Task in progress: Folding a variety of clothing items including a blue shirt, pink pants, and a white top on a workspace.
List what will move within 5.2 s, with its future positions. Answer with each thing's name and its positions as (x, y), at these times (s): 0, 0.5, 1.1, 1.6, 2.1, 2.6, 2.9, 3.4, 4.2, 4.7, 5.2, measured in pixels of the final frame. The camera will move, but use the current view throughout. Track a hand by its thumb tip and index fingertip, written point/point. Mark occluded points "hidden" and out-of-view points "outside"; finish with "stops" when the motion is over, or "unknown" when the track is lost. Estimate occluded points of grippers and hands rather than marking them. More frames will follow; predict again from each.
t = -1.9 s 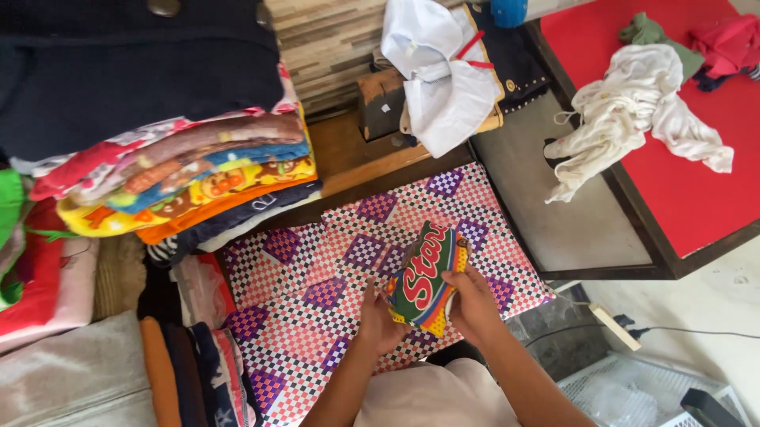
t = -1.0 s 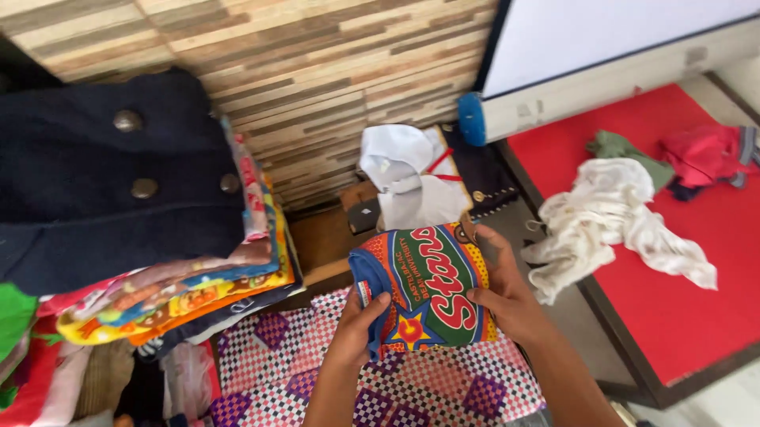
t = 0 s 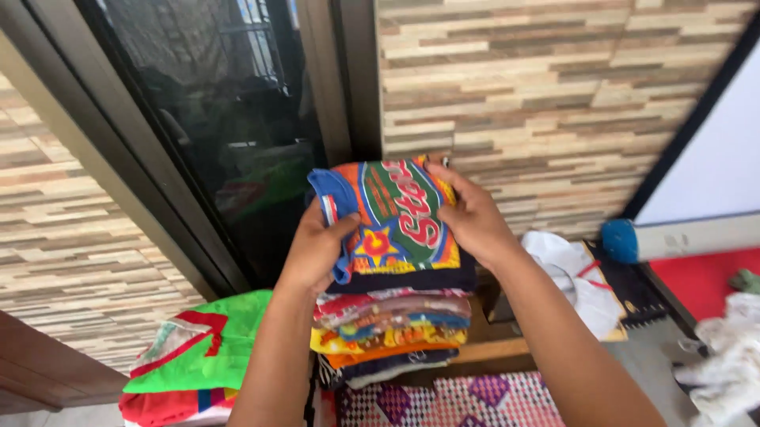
folded blue shirt with colorful Stars print: (389, 219) (392, 215) (386, 239) (431, 280) stops
left hand: (368, 219)/(359, 193) (374, 192)/(370, 154) (383, 227)/(376, 206) (391, 238)/(381, 205) outside outside outside outside outside outside outside
right hand: (441, 227)/(427, 175) (426, 192)/(417, 168) (394, 235)/(401, 205) (491, 223)/(480, 213) outside outside outside outside outside outside outside

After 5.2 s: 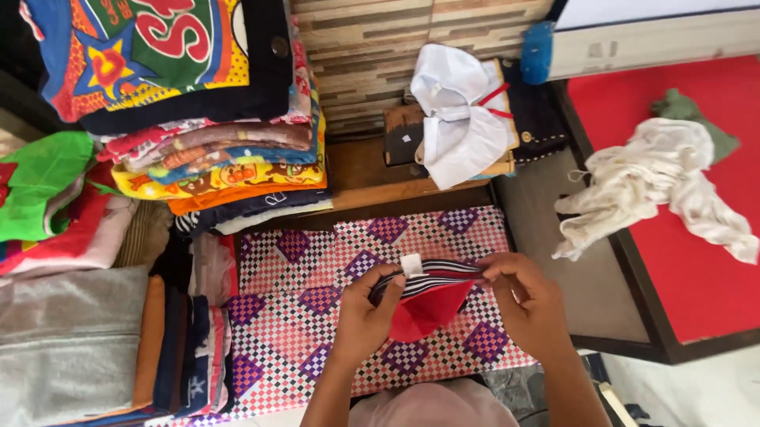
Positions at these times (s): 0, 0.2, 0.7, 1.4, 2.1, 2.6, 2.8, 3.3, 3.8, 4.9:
pink pants with striped waistband: (425, 299) (421, 293) (415, 297) (396, 296) (372, 305) (368, 318) (360, 309) (359, 277) (372, 285) (355, 275)
left hand: (399, 280)/(408, 274) (383, 275)/(393, 263) (373, 288)/(384, 244) (346, 286)/(353, 274) (350, 332)/(341, 290) (368, 285)/(361, 289) (336, 273)/(340, 290) (303, 268)/(282, 254) (348, 325)/(331, 286) (361, 311)/(354, 288)
right hand: (500, 277)/(486, 275) (477, 286)/(469, 284) (478, 279)/(489, 293) (482, 300)/(460, 277) (458, 309)/(454, 300) (413, 313)/(402, 296) (436, 308)/(424, 293) (447, 247)/(449, 229) (458, 320)/(457, 285) (440, 312)/(435, 302)

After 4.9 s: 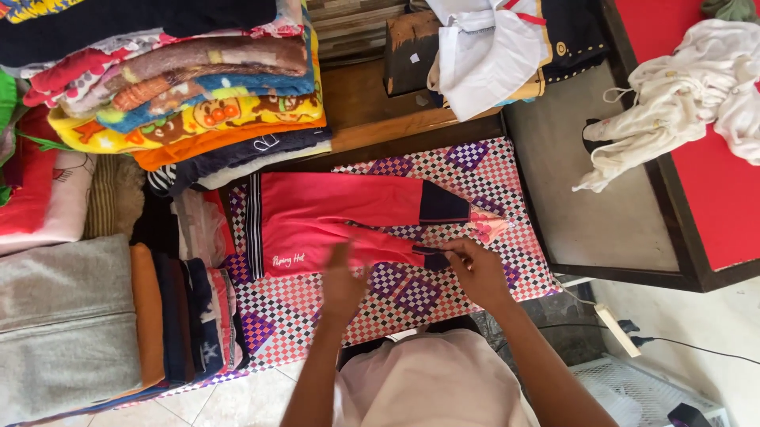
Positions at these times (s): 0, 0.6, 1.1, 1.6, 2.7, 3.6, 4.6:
pink pants with striped waistband: (362, 225) (357, 226) (367, 233) (369, 241) (361, 238) (371, 239) (364, 263)
left hand: (368, 261)/(358, 238) (417, 262)/(414, 243) (360, 274)/(351, 263) (349, 249)/(339, 233) (420, 222)/(433, 215) (313, 259)/(287, 244) (282, 291)/(278, 293)
right hand: (452, 256)/(446, 247) (429, 269)/(426, 260) (500, 251)/(494, 235) (488, 207)/(490, 203) (440, 237)/(437, 229) (472, 210)/(481, 191) (462, 268)/(454, 260)

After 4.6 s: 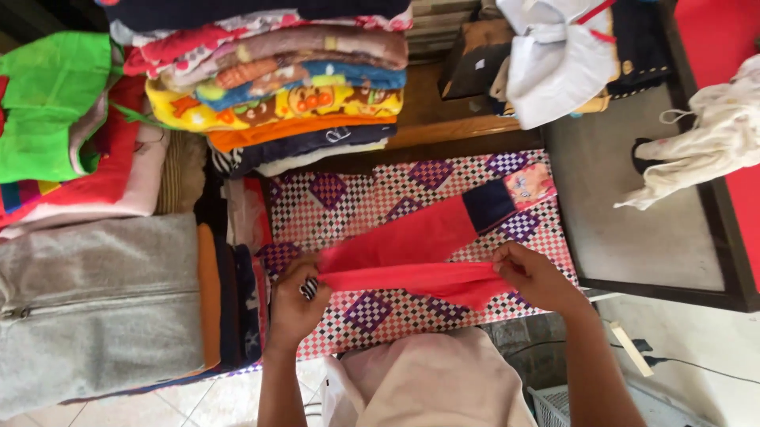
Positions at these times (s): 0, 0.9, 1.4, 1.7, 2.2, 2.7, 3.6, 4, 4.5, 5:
pink pants with striped waistband: (410, 259) (412, 215) (414, 231) (410, 232) stops
left hand: (330, 280)/(326, 282) (339, 237)/(332, 264) (340, 254)/(346, 257) (361, 261)/(363, 266) (367, 260)/(364, 269) (400, 252)/(395, 248) (413, 262)/(420, 259) (408, 261)/(409, 259) (421, 265)/(414, 252) (400, 264)/(408, 241)
right hand: (503, 271)/(495, 263) (449, 240)/(448, 232) (450, 243)/(456, 220) (434, 268)/(443, 240) (437, 267)/(436, 264) (425, 297)/(424, 267) (445, 236)/(433, 233) (440, 249)/(437, 229) (447, 252)/(444, 241) (449, 253)/(443, 232)

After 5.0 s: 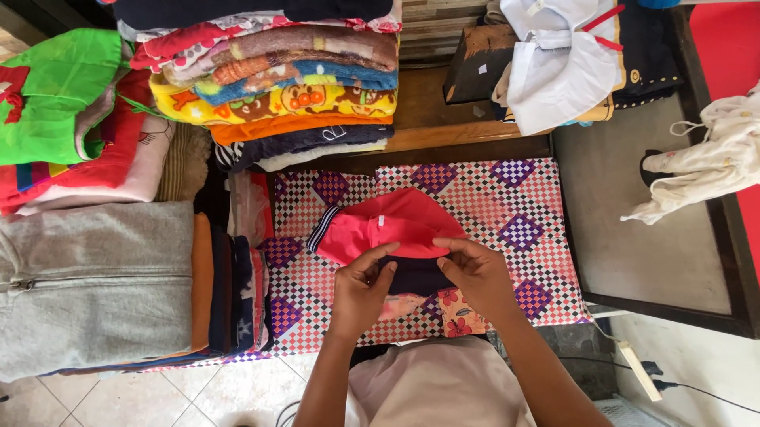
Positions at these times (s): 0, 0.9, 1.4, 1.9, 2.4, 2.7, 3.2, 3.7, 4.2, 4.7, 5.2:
pink pants with striped waistband: (398, 235) (397, 236) (394, 237) (395, 237) (395, 236) (396, 236) (394, 240) (398, 244) (390, 261) (395, 263) (409, 265)
left hand: (391, 268)/(399, 246) (381, 264)/(375, 227) (398, 272)/(392, 247) (393, 281)/(404, 256) (391, 279)/(399, 263) (386, 272)/(395, 297) (385, 287)/(391, 307) (343, 240)/(317, 218) (334, 277)/(319, 272) (351, 255)/(346, 285) (360, 231)/(361, 238)
right hand: (441, 260)/(436, 239) (414, 290)/(422, 238) (429, 275)/(427, 260) (434, 276)/(426, 255) (437, 281)/(420, 260) (450, 265)/(440, 290) (441, 275)/(431, 295) (426, 268)/(436, 250) (424, 301)/(423, 288) (402, 254)/(406, 268) (444, 254)/(456, 259)

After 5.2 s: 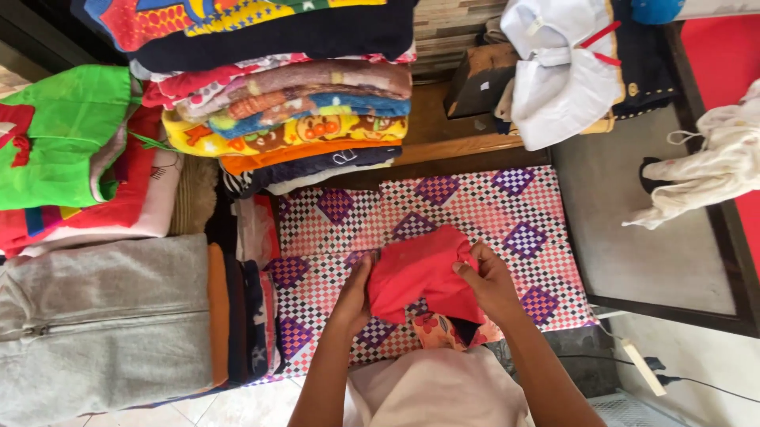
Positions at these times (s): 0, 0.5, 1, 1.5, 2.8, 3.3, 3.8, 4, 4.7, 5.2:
pink pants with striped waistband: (422, 279) (460, 264) (457, 267) (399, 259) (394, 255) (389, 259) (394, 256) (396, 254) (396, 251) (397, 248)
left hand: (373, 247)/(371, 252) (419, 292)/(408, 237) (405, 277)/(402, 269) (342, 269)/(320, 252) (416, 289)/(392, 253) (375, 324)/(389, 298) (392, 275)/(398, 252) (395, 271)/(398, 239) (367, 227)/(367, 221) (412, 238)/(409, 226)
right hand: (456, 266)/(468, 270) (503, 255)/(497, 231) (497, 270)/(495, 257) (419, 214)/(419, 194) (478, 256)/(473, 254) (514, 246)/(504, 225) (527, 238)/(530, 231) (503, 265)/(518, 238) (537, 226)/(540, 209) (471, 241)/(467, 229)

